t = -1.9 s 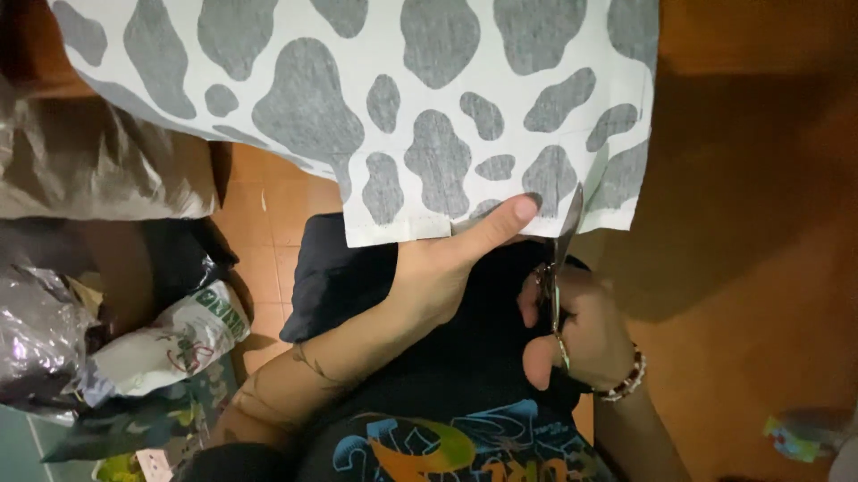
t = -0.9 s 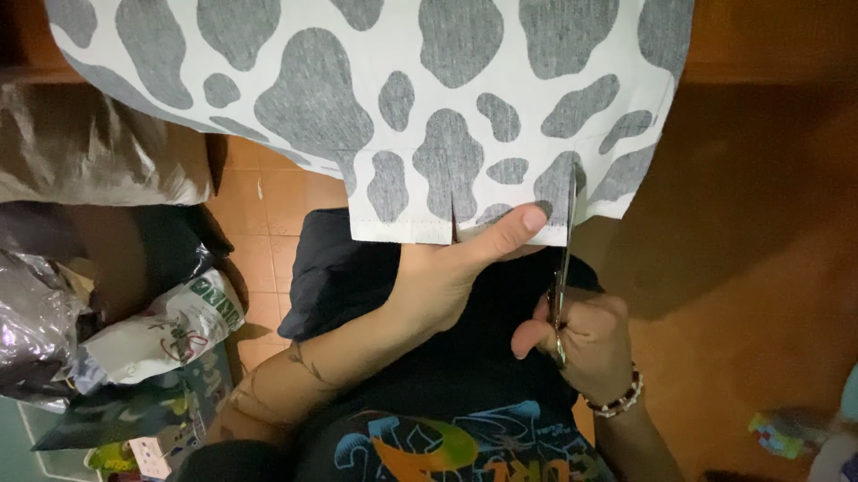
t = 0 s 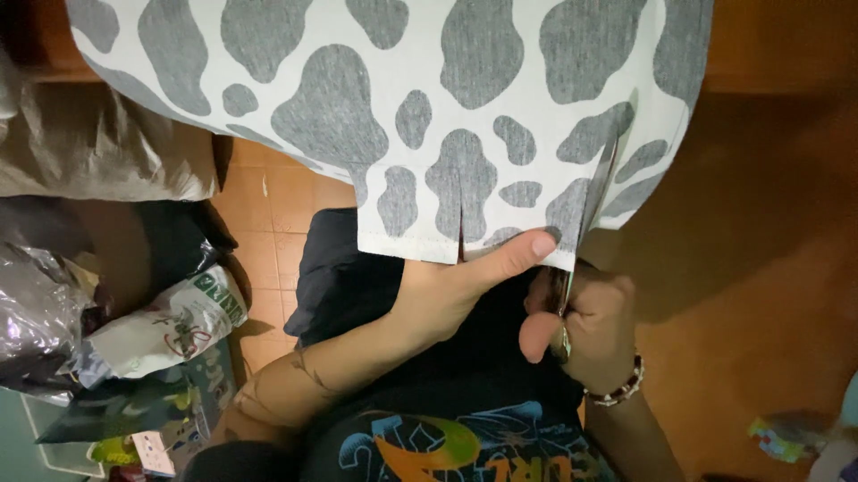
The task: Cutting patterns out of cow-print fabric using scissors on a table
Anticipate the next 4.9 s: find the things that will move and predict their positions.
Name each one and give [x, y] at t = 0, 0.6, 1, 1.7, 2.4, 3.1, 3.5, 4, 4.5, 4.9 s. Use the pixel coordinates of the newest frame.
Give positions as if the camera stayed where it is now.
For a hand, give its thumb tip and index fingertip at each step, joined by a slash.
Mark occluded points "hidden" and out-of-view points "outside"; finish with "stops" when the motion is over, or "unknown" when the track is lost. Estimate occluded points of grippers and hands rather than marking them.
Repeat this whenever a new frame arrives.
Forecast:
metal scissors: [576, 248] [578, 245] [581, 223] [580, 221] [584, 295] [596, 276] [608, 258] [604, 259] [598, 253] [587, 258]
large cow-print fabric sheet: [422, 107] [422, 108] [423, 107] [422, 108] [411, 87] [406, 81] [408, 75] [409, 67] [402, 55] [400, 24]
left hand: [541, 239]/[500, 156] [538, 239]/[500, 159] [552, 241]/[503, 165] [551, 239]/[502, 165] [588, 236]/[550, 172] [601, 214]/[574, 155] [593, 222]/[507, 234] [590, 230]/[511, 225] [581, 230]/[554, 184] [575, 233]/[560, 185]
right hand: [519, 324]/[542, 320] [535, 339]/[539, 319] [548, 345]/[542, 312] [545, 364]/[528, 314] [566, 386]/[554, 335] [541, 332]/[554, 350] [571, 354]/[566, 327] [551, 334]/[558, 325] [535, 323]/[563, 335] [534, 313]/[542, 342]

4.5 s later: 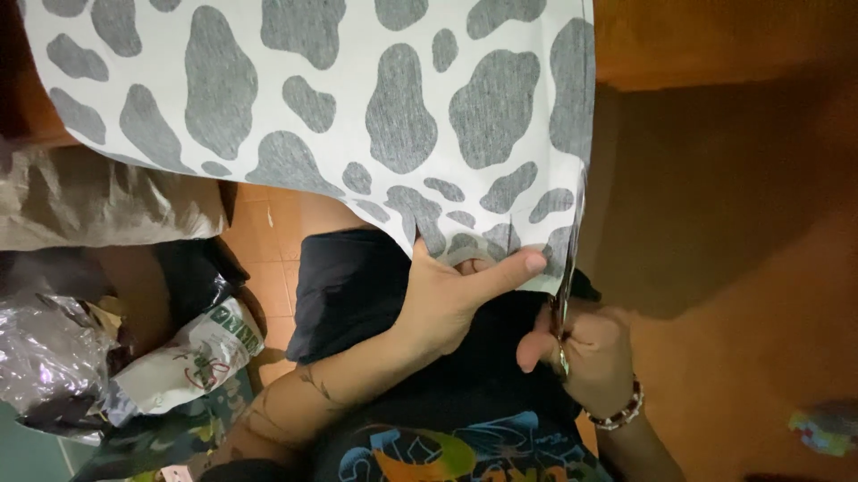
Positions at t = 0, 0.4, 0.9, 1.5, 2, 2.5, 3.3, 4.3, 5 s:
metal scissors: [568, 274] [559, 280] [563, 263] [562, 260] [560, 272] [564, 289] [563, 270] [562, 248] [574, 236]
large cow-print fabric sheet: [362, 114] [357, 88] [356, 77] [360, 82] [370, 82] [380, 97] [391, 83] [415, 51] outside
left hand: [537, 261]/[512, 218] [533, 264]/[517, 219] [529, 274]/[509, 227] [525, 280]/[512, 240] [517, 317]/[502, 275] [517, 348]/[513, 303] [518, 358]/[526, 321] [397, 417]/[405, 378] [576, 192]/outside
right hand: [512, 348]/[544, 356] [511, 338]/[523, 364] [531, 350]/[542, 323] [510, 332]/[529, 333] [515, 351]/[523, 325] [510, 345]/[549, 347] [507, 332]/[559, 344] [525, 295]/[514, 343] [525, 341]/[547, 356]

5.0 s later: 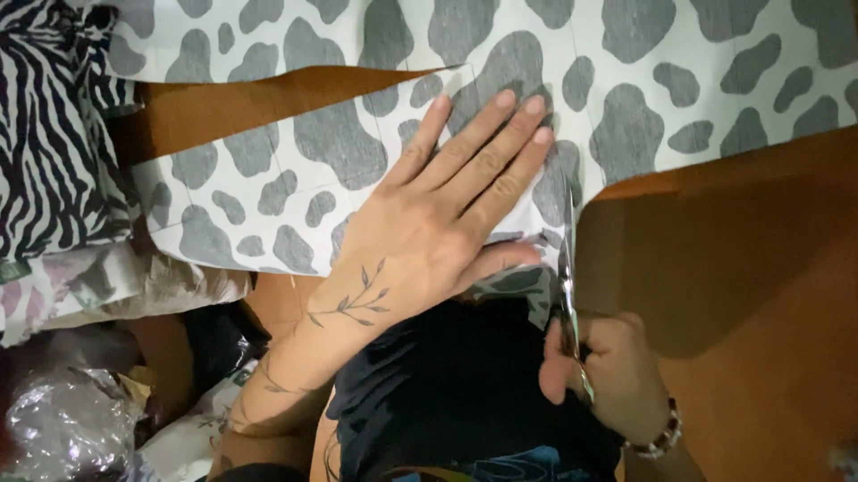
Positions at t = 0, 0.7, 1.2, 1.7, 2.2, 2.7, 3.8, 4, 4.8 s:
metal scissors: [568, 281] [569, 299] [566, 297] [567, 295] [563, 294] [561, 275] [640, 288] [647, 265] [647, 250]
large cow-print fabric sheet: [489, 114] [498, 90] [492, 87] [496, 81] [499, 78] [504, 89] [498, 111] [472, 100] [452, 101]
left hand: [557, 254]/[550, 129] [525, 227]/[534, 194] [507, 223]/[533, 205] [503, 234]/[538, 221] [504, 241]/[535, 225] [502, 251]/[534, 242] [469, 280]/[499, 266] [450, 275]/[472, 271] [442, 265]/[452, 278]
right hand: [539, 374]/[560, 386] [537, 373]/[552, 410] [520, 406]/[572, 418] [543, 381]/[549, 408] [528, 384]/[545, 412] [518, 363]/[561, 374] [765, 382]/[787, 375] [774, 346]/[796, 320] [805, 344]/[809, 265]

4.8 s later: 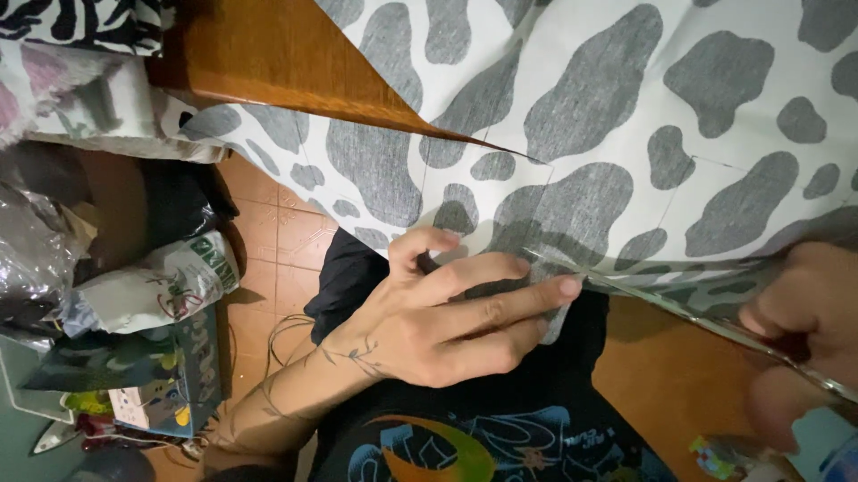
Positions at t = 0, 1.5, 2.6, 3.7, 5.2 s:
metal scissors: [670, 308] [645, 299] [647, 307] [581, 377] [568, 374]
large cow-print fabric sheet: [603, 141] [579, 134] [583, 142] [597, 216] [559, 236]
left hand: [540, 326]/[536, 331] [502, 325]/[524, 325] [461, 309]/[461, 150] [551, 356]/[501, 335] [503, 369]/[500, 355]
right hand: [769, 442]/[809, 385] [721, 434]/[764, 352] [710, 426]/[766, 372] [578, 441]/[608, 456] outside/[640, 434]

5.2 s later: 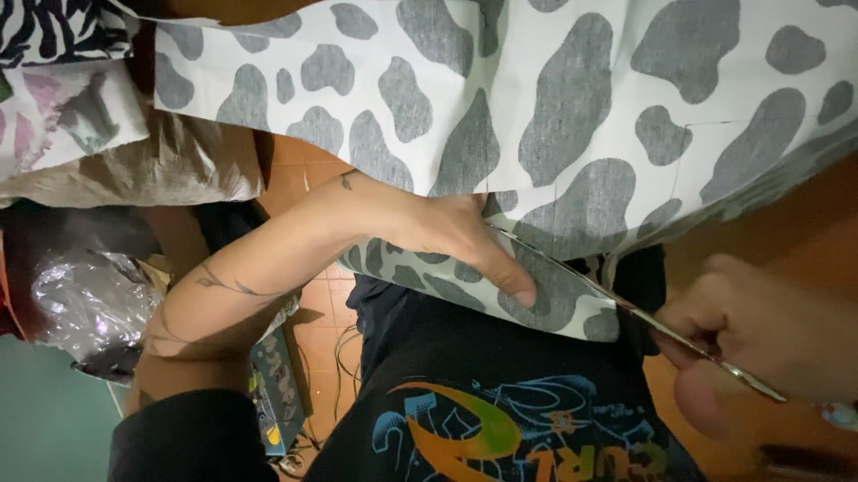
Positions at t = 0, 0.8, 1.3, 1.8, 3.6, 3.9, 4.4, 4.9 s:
metal scissors: [630, 309] [601, 324] [599, 333] [598, 351] [621, 280] [574, 271] [568, 258] [561, 260]
large cow-print fabric sheet: [570, 134] [584, 131] [598, 137] [596, 131] outside [585, 10] [573, 40] [568, 42]
small cow-print fabric piece: hidden hidden [516, 276] [512, 278] [489, 306] stops
left hand: [533, 282]/[541, 292] [500, 281]/[528, 275] [488, 245]/[558, 264] [474, 242]/[550, 266] [462, 209]/[508, 215] [477, 167]/[486, 159] [463, 179]/[484, 153] [459, 184]/[465, 145]
right hand: [684, 430]/[731, 357] [600, 418]/[625, 418] [560, 405]/[593, 416] [549, 414]/[589, 425] [569, 354]/[614, 374] [547, 391]/[587, 370] [526, 360]/[579, 360] [516, 356]/[581, 344]

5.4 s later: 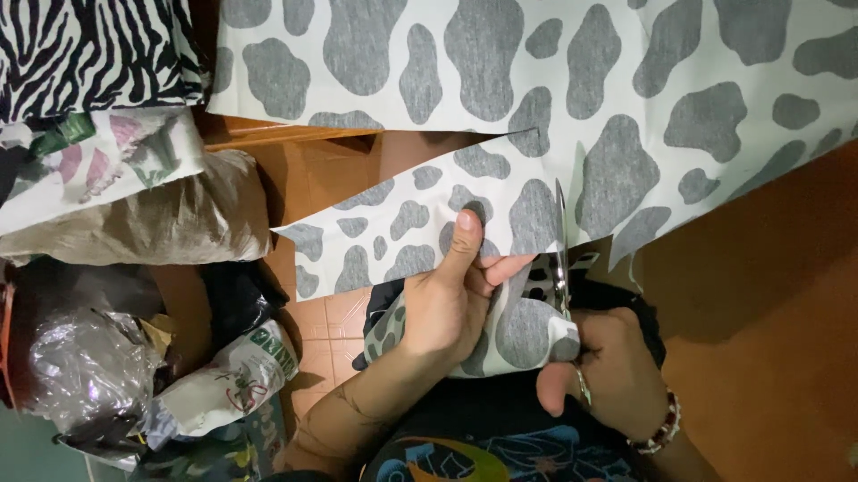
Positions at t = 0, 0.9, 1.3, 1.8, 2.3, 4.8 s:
metal scissors: [563, 284] [559, 274] [553, 263] [548, 265] [547, 271] outside
large cow-print fabric sheet: [552, 107] [551, 105] [548, 106] [546, 111] [544, 115] outside
left hand: [469, 217]/[476, 199] [468, 223]/[480, 204] [467, 237]/[463, 216] [465, 241]/[465, 222] [461, 246]/[466, 222] outside/[822, 263]
right hand: [534, 380]/[593, 366] [530, 378]/[569, 371] [514, 356]/[566, 333] [512, 341]/[528, 329] [508, 354]/[494, 303] [821, 431]/[782, 442]

